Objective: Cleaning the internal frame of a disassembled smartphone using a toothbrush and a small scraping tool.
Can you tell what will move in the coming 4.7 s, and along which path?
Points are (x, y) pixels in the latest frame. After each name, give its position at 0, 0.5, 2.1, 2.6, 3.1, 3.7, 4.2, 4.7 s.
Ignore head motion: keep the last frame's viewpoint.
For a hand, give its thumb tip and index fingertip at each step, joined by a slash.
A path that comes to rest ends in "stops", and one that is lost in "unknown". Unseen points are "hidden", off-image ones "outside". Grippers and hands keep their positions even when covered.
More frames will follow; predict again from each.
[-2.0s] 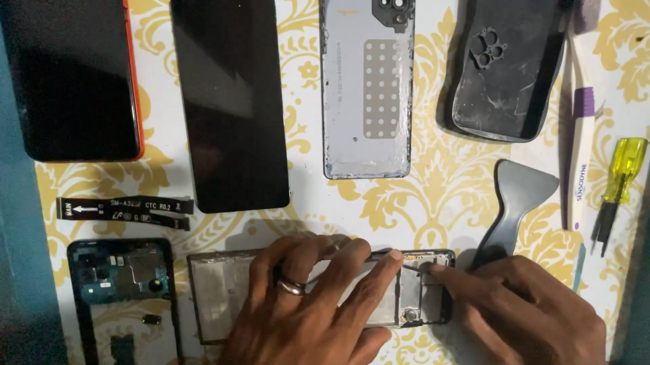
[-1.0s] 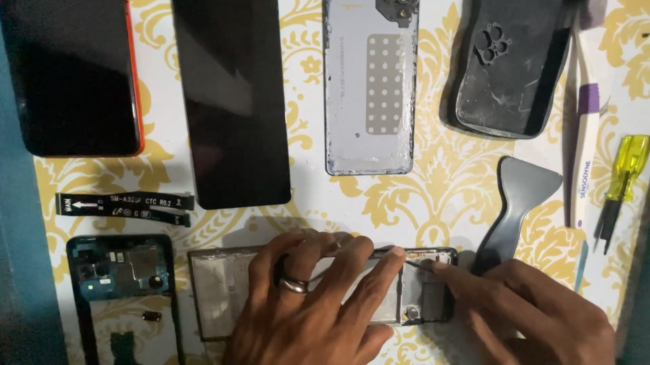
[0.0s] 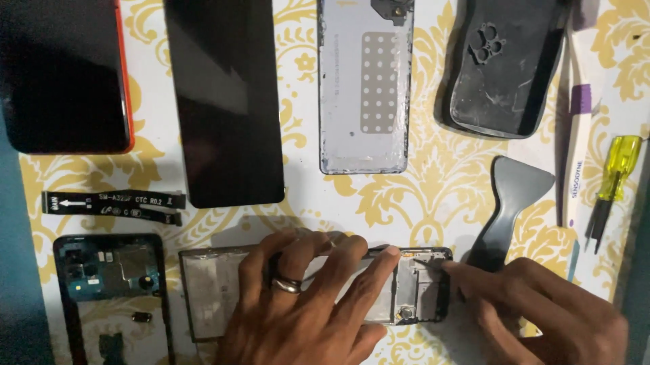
small metal scraping blade: (434, 264) (434, 265) hidden hidden (432, 312) hidden hidden (424, 303)
left hand: (373, 321)/(390, 255) (373, 319)/(390, 253) (384, 301)/(389, 245) (383, 307)/(387, 244) (385, 306)/(387, 246) (380, 303)/(391, 250) (380, 311)/(388, 248) (379, 302)/(393, 249)

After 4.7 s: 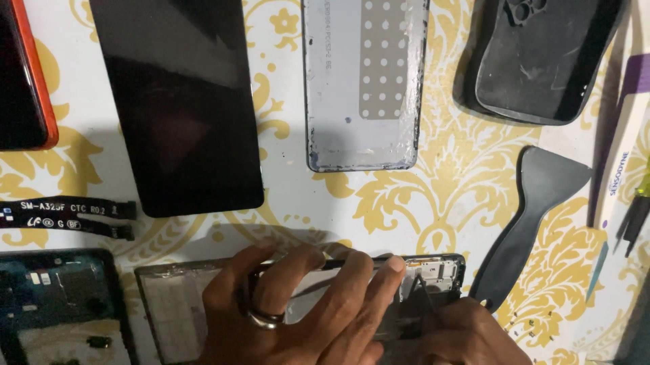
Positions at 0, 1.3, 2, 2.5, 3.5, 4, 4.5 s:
left hand: (381, 328)/(397, 262) (381, 343)/(393, 263) (384, 347)/(393, 263) (378, 336)/(395, 262) (390, 355)/(395, 258) (392, 358)/(395, 261) (406, 353)/(390, 263)
right hand: (440, 355)/(423, 338) (447, 350)/(418, 334) (434, 344)/(417, 346) (426, 332)/(414, 340) (438, 349)/(417, 333) (430, 336)/(406, 345) (432, 359)/(419, 340)

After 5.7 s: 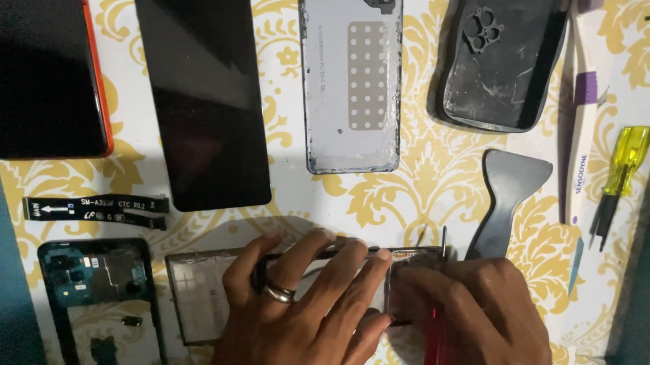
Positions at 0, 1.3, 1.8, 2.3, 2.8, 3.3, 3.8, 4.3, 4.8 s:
red-handled screwdriver: (438, 314) (579, 346) (601, 312) (581, 292) (520, 293) (513, 288) stops
left hand: (385, 305)/(384, 254) (236, 267)/(249, 251) outside (372, 342)/(380, 247) (367, 319)/(378, 244) (369, 317)/(377, 243) (368, 316)/(377, 243) (366, 313)/(375, 244) (363, 312)/(373, 245)
right hand: (405, 282)/(401, 277) (504, 337)/(479, 311) (544, 288)/(566, 290) (533, 278)/(534, 273) (485, 280)/(484, 285) (483, 276)/(489, 279) (479, 274)/(482, 282) (481, 268)/(478, 274) (476, 268)/(478, 281)

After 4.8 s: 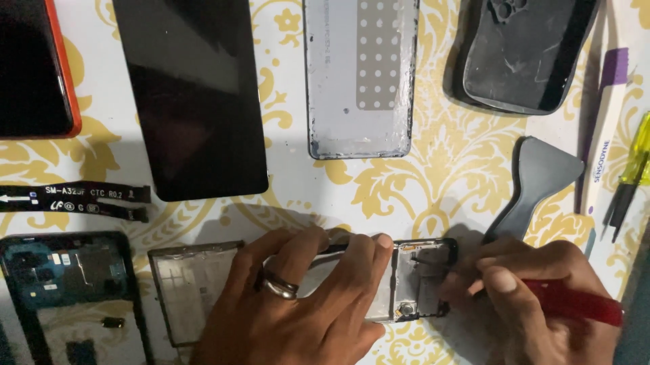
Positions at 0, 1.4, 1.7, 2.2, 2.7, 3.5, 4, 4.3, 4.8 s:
right hand: (493, 269)/(493, 283) (498, 267)/(504, 276) (498, 264)/(499, 282) (497, 268)/(503, 286) (496, 269)/(505, 292) (496, 264)/(502, 283) (495, 265)/(502, 281) (498, 264)/(502, 279) (495, 266)/(497, 284)

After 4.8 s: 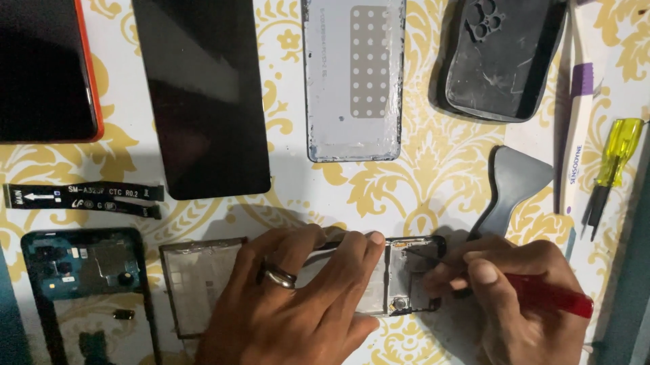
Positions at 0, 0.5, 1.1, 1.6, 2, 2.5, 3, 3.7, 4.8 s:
smartphone internal metal frame: (352, 278) (352, 278) (352, 278) (352, 278) (352, 278) (421, 311) (353, 250) (431, 349) (402, 293)
white and purple toothbrush: (582, 90) (582, 90) (582, 90) (582, 90) (582, 90) (582, 90) (582, 90) outside outside
red-handled screwdriver: (508, 283) (508, 282) (508, 283) (521, 289) (602, 307) outside outside outside outside
left hand: (370, 307)/(374, 239) (370, 306)/(374, 239) (369, 305)/(376, 239) (370, 316)/(376, 238) (379, 325)/(384, 240) outside/(424, 234) (270, 254)/(293, 198) (319, 261)/(575, 308) (333, 232)/(489, 199)
right hand: (478, 260)/(480, 277) (479, 263)/(490, 285) (476, 262)/(483, 282) (483, 260)/(485, 268) (556, 277)/(551, 286) outside/(649, 214) outside outside outside

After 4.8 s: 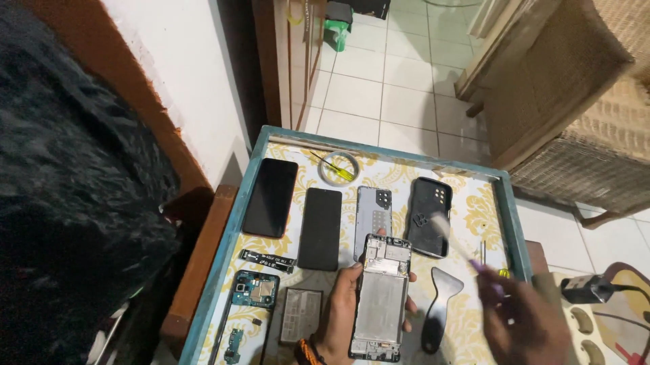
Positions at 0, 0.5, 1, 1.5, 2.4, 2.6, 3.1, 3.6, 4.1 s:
smartphone internal metal frame: (382, 297) (384, 299) (377, 299) (367, 296) (370, 295) (375, 300) (375, 299) (371, 298) (360, 291)
white and purple toothbrush: (475, 266) (459, 284) (471, 266) (412, 287) (416, 287) (446, 267) (441, 269) (412, 281) (465, 264)
left hand: (361, 262)/(405, 261) (365, 262)/(411, 272) (359, 262)/(405, 273) (348, 265)/(394, 281) (350, 264)/(349, 252) (357, 264)/(382, 244) (355, 264)/(367, 235) (351, 265)/(364, 232) (335, 259)/(378, 254)
right hand: (483, 282)/(484, 270) (461, 300)/(458, 289) (476, 281)/(475, 273) (425, 304)/(418, 290) (423, 303)/(421, 291) (455, 280)/(456, 275) (441, 284)/(445, 273) (420, 297)/(419, 289) (469, 274)/(473, 267)

